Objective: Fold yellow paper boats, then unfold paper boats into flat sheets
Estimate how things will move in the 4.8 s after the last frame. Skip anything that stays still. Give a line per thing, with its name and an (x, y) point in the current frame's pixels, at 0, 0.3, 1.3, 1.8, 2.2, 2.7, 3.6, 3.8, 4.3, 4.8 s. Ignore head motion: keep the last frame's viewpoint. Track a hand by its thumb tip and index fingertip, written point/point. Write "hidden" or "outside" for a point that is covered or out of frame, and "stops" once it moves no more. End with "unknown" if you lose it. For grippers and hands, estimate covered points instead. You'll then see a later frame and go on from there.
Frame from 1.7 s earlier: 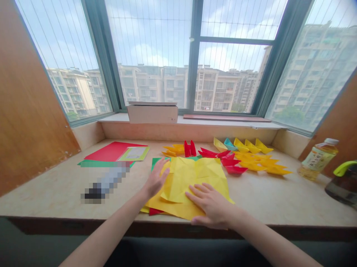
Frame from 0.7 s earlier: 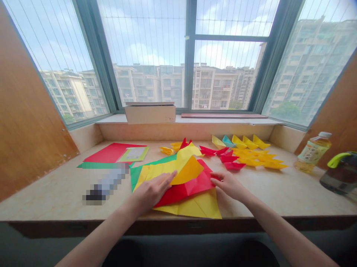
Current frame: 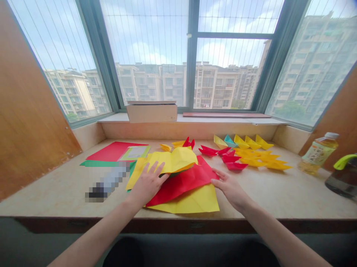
stack of colored paper sheets: (176, 179) (176, 178) (192, 150) (193, 165) (198, 161) (199, 165) (190, 189) (189, 185) (193, 186) (192, 180)
left hand: (160, 180)/(169, 177) (156, 176)/(167, 173) (174, 166)/(155, 144) (182, 177)/(183, 166) (184, 175)/(188, 167) (181, 153)/(180, 145) (183, 185)/(183, 172) (184, 184)/(184, 174) (184, 182)/(183, 172) (183, 180)/(182, 170)
right hand: (210, 179)/(207, 168) (211, 177)/(210, 167) (215, 148)/(225, 127) (212, 154)/(206, 146) (217, 152)/(214, 146) (213, 147)/(216, 133) (180, 167)/(179, 161) (186, 182)/(185, 171) (209, 182)/(210, 169) (227, 171)/(218, 166)

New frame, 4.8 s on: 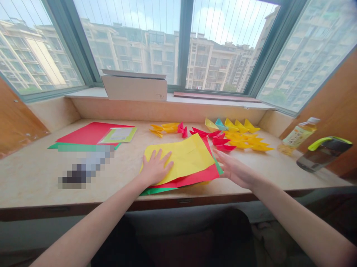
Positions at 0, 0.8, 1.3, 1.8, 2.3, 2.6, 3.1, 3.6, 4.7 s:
stack of colored paper sheets: (181, 163) (178, 161) (178, 165) (173, 169) (173, 167) (176, 169) (179, 170) stops
pale yellow origami boat paper: (211, 125) (211, 125) (211, 125) (211, 125) (211, 125) (211, 125) (204, 121) (195, 117) (184, 138)
left hand: (172, 162)/(171, 153) (174, 164)/(172, 153) (176, 171)/(189, 168) (168, 153)/(175, 152) (188, 138)/(191, 141) (181, 144)/(189, 143) (195, 160)/(204, 160) (194, 159)/(202, 160) (179, 134)/(183, 137)
right hand: (217, 153)/(208, 149) (209, 148)/(199, 159) (207, 161)/(204, 156) (177, 154)/(178, 148) (179, 153)/(177, 152) (189, 148)/(182, 146) unknown

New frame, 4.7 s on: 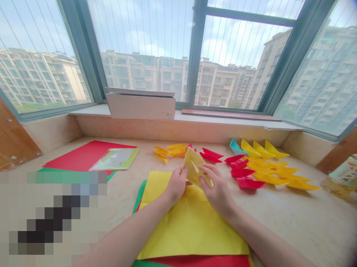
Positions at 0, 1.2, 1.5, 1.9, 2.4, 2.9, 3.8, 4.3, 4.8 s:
pale yellow origami boat paper: (195, 167) (200, 173) (200, 173) (200, 171) (200, 168) (202, 167) (205, 162) (204, 166) (206, 169)
left hand: (190, 165)/(195, 167) (188, 165)/(194, 166) (190, 165)/(195, 164) (191, 164)/(196, 163) (192, 163)/(196, 158) (193, 162)/(197, 160) (202, 179)/(208, 173) (204, 182)/(210, 172) (202, 182)/(206, 172)
right hand: (203, 178)/(198, 168) (211, 171)/(208, 162) (210, 169)/(208, 159) (210, 167)/(209, 157) (214, 163)/(211, 154) (217, 161)/(214, 152) (224, 160)/(220, 153) stops

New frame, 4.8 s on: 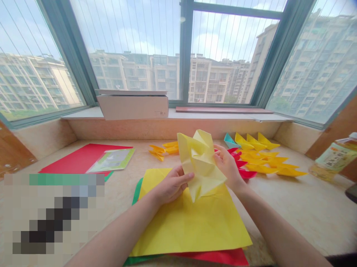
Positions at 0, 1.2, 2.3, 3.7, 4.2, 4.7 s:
pale yellow origami boat paper: (200, 163) (193, 175) (197, 191) (200, 186) (203, 160) (190, 175)
left hand: (195, 175)/(199, 165) (184, 159)/(181, 152) (183, 159)/(185, 160) (195, 180)/(200, 159) (181, 161)/(181, 150) (180, 163)/(188, 168)
right hand: (213, 153)/(211, 147) (212, 154)/(209, 154) (211, 157)/(205, 168) (210, 155)/(213, 167) (207, 167)/(202, 163) (204, 192)/(185, 183)

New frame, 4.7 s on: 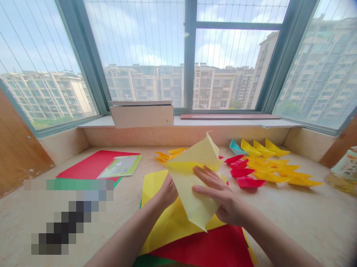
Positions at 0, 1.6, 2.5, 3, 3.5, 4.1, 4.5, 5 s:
stack of colored paper sheets: (189, 234) (189, 234) (192, 254) (186, 229) (188, 236) (193, 224) stops
pale yellow origami boat paper: (196, 182) (184, 209) (181, 207) (172, 195) (173, 198) (196, 232) (195, 222) (196, 211)
left hand: (186, 170)/(194, 174) (170, 162)/(179, 163) (162, 200)/(162, 182) (155, 192)/(155, 183) (147, 193)/(153, 184) outside/(191, 221) (180, 254)/(188, 210) (186, 244)/(195, 223)
right hand: (210, 200)/(191, 189) (205, 224)/(176, 212) (203, 191)/(203, 170) (193, 179)/(187, 162) unknown

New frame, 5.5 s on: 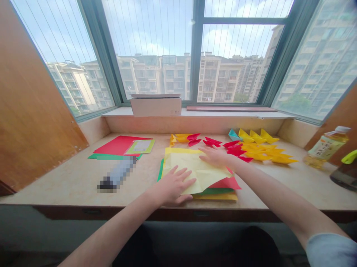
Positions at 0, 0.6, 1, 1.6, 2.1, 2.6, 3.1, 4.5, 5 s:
stack of colored paper sheets: (198, 178) (198, 178) (197, 179) (195, 168) (193, 163) (190, 162) (166, 125) (184, 132) (190, 139)
pale yellow origami boat paper: (196, 171) (196, 169) (195, 168) (189, 156) (181, 154) (178, 152) hidden hidden hidden
left hand: (192, 199)/(198, 181) (183, 199)/(192, 181) (184, 191)/(190, 181) (176, 169)/(180, 169) (175, 165)/(181, 164) (178, 169)/(184, 159) (150, 137)/(148, 134) (171, 145)/(170, 137) (177, 145)/(168, 129)
right hand: (200, 157)/(199, 149) (201, 151)/(201, 147) (203, 156)/(202, 153) (221, 154)/(212, 148) (219, 165)/(220, 142) (219, 157)/(213, 153) (228, 193)/(217, 170) (206, 121)/(221, 97) (212, 129)/(221, 112)

